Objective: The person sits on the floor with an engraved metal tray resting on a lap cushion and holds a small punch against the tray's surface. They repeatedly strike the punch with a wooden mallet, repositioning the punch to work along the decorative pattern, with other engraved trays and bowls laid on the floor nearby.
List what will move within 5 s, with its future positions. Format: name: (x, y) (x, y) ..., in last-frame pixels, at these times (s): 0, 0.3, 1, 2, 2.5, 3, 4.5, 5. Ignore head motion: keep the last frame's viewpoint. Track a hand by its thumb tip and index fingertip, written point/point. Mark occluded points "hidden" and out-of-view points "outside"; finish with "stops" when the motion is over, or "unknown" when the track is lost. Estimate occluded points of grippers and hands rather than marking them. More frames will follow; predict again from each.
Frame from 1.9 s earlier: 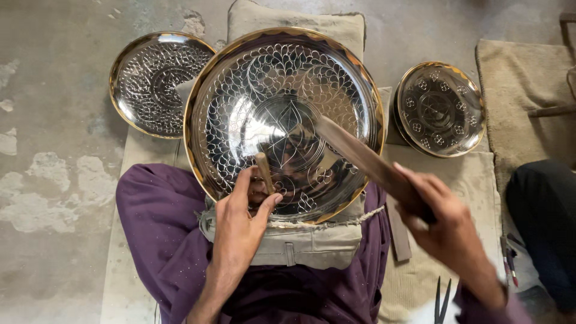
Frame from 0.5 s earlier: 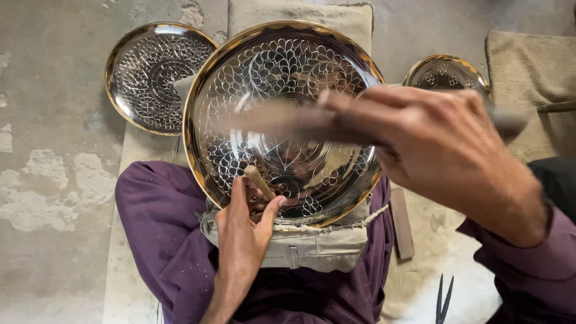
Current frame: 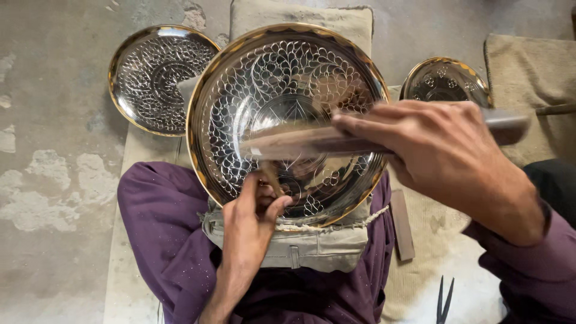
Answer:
wooden mallet: (378, 137) (390, 141) (383, 191) (414, 255) (397, 264) (364, 242) (329, 111) (358, 128)
small engraving punch: (272, 179) (281, 174) (321, 190) (328, 219) (324, 225) (322, 220) (262, 182) (261, 185)
left hand: (287, 199)/(272, 181) (291, 200)/(281, 175) (301, 212)/(325, 181) (304, 223)/(332, 208) (294, 221)/(322, 213) (289, 213)/(312, 208) (281, 202)/(258, 184) (283, 201)/(259, 184)
right hand: (376, 141)/(344, 111) (392, 146)/(367, 122) (407, 221)/(412, 182) (382, 264)/(405, 243) (377, 269)/(393, 247) (377, 271)/(394, 243) (368, 136)/(333, 100) (374, 134)/(334, 104)

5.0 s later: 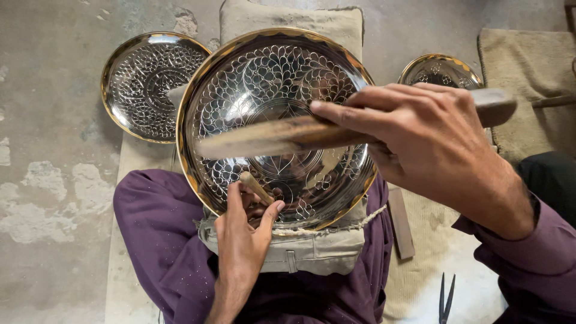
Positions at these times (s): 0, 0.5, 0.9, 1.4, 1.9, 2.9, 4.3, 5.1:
wooden mallet: (351, 129) (376, 128) (340, 115) (376, 185) (374, 222) (413, 137) (427, 260) (408, 241)
small engraving punch: (257, 189) (263, 189) (280, 176) (311, 189) (324, 210) (310, 181) (336, 223) (332, 216)
left hand: (280, 204)/(256, 187) (284, 201)/(261, 185) (289, 202)/(279, 170) (299, 213)/(313, 183) (307, 226)/(331, 201) (300, 208)/(314, 171) (309, 218)/(336, 210) (307, 218)/(333, 205)
right hand: (367, 134)/(326, 106) (368, 130)/(327, 117) (384, 150)/(358, 108) (412, 215)/(415, 172) (393, 258)/(412, 227) (372, 178)/(390, 162) (389, 262)/(400, 253) (399, 257)/(411, 243)

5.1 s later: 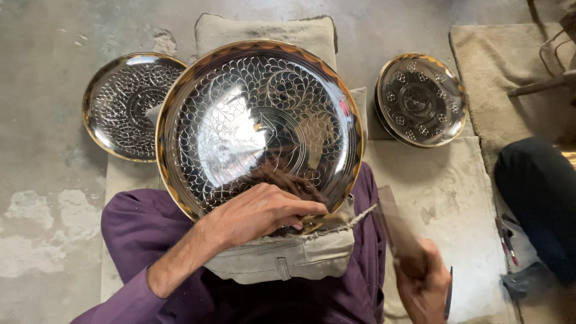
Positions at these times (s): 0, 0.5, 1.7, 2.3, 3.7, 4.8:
wooden mallet: (403, 238) (427, 245) (412, 219) (377, 227) (394, 194) (358, 134)
small engraving punch: (324, 220) (324, 221) (326, 202) (324, 215) (279, 179) (273, 184)
left hand: (299, 225)/(325, 208) (300, 225)/(322, 209) (305, 219)/(326, 194) (304, 224)/(332, 207) (285, 200)/(281, 174) (284, 202)/(272, 178)
right hand: (396, 255)/(407, 240) (385, 261)/(395, 246) (379, 256)/(387, 251) (395, 245)/(410, 227) (398, 230)/(407, 197) (363, 143)/(330, 110)

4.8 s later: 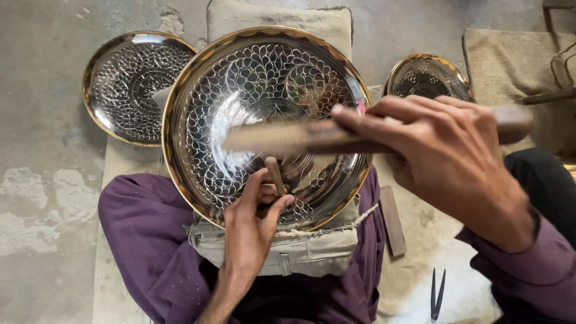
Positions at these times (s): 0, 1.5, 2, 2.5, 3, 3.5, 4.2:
wooden mallet: (369, 133) (405, 233) (365, 209) (373, 161) (357, 127) (369, 135) (381, 132)
small engraving punch: (275, 177) (327, 207) (312, 202) (262, 183) (261, 189) (263, 191) (267, 192)
left hand: (285, 196)/(275, 171) (300, 221)/(325, 201) (280, 215)/(306, 198) (280, 203)/(264, 184) (282, 206)/(264, 190) (283, 207)/(260, 188) (286, 206)/(267, 190)
right hand: (373, 142)/(343, 107) (391, 234)/(407, 218) (388, 238)/(398, 207) (403, 198)/(399, 154) (374, 144)/(345, 105) (361, 132)/(331, 123) (364, 139)/(330, 121)

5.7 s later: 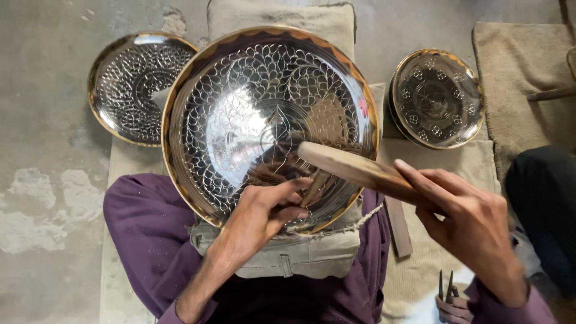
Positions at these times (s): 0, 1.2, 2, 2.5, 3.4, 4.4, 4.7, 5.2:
wooden mallet: (376, 178) (399, 232) (391, 245) (375, 238) (424, 223) (404, 197) (416, 178) (395, 173)
small engraving punch: (313, 189) (331, 217) (327, 218) (326, 222) (331, 210) (316, 189) (316, 185) (306, 177)
left hand: (302, 213)/(313, 181) (306, 228)/(331, 210) (301, 225)/(328, 209) (298, 221)/(324, 213) (307, 219)/(333, 205) (301, 208)/(315, 176) (300, 205)/(313, 174) (299, 202)/(303, 169)
right hand: (414, 205)/(403, 164) (393, 258)/(414, 229) (388, 260)/(401, 245) (388, 267)/(407, 241) (382, 252)/(390, 248) (397, 227)/(415, 204) (407, 225)/(416, 189) (410, 211)/(423, 170)

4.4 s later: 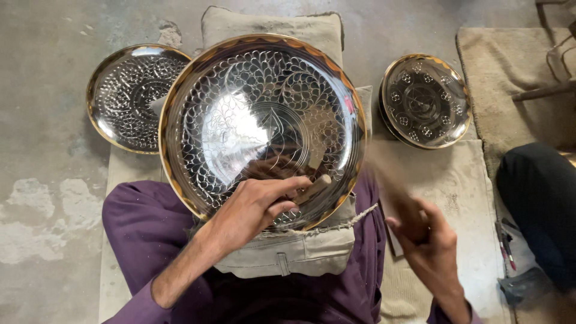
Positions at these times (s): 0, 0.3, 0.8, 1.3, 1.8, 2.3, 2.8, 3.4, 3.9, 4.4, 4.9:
wooden mallet: (398, 196) (408, 178) (388, 172) (380, 160) (403, 181) (406, 217) (434, 241) (422, 205) (375, 227) (378, 217) (380, 223)
small engraving punch: (311, 191) (311, 187) (301, 179) (302, 180) (311, 187) (321, 205) (298, 169) (316, 203) (321, 214) (322, 205) (322, 215)
left hand: (297, 210)/(310, 178) (296, 207)/(307, 176) (295, 204)/(298, 172) (295, 205)/(300, 174) (298, 209)/(310, 180) (301, 220)/(322, 196) (290, 196)/(299, 166) (298, 217)/(318, 196) (296, 222)/(321, 205) (299, 215)/(320, 198) (293, 209)/(323, 203)
right hand: (392, 226)/(409, 203) (402, 224)/(409, 188) (404, 209)/(413, 168) (404, 199)/(397, 156) (405, 213)/(409, 173) (392, 236)/(402, 217) (381, 260)/(402, 241) (378, 236)/(388, 226) (381, 244)/(388, 233) (377, 243)/(390, 225) (376, 239)/(386, 228)

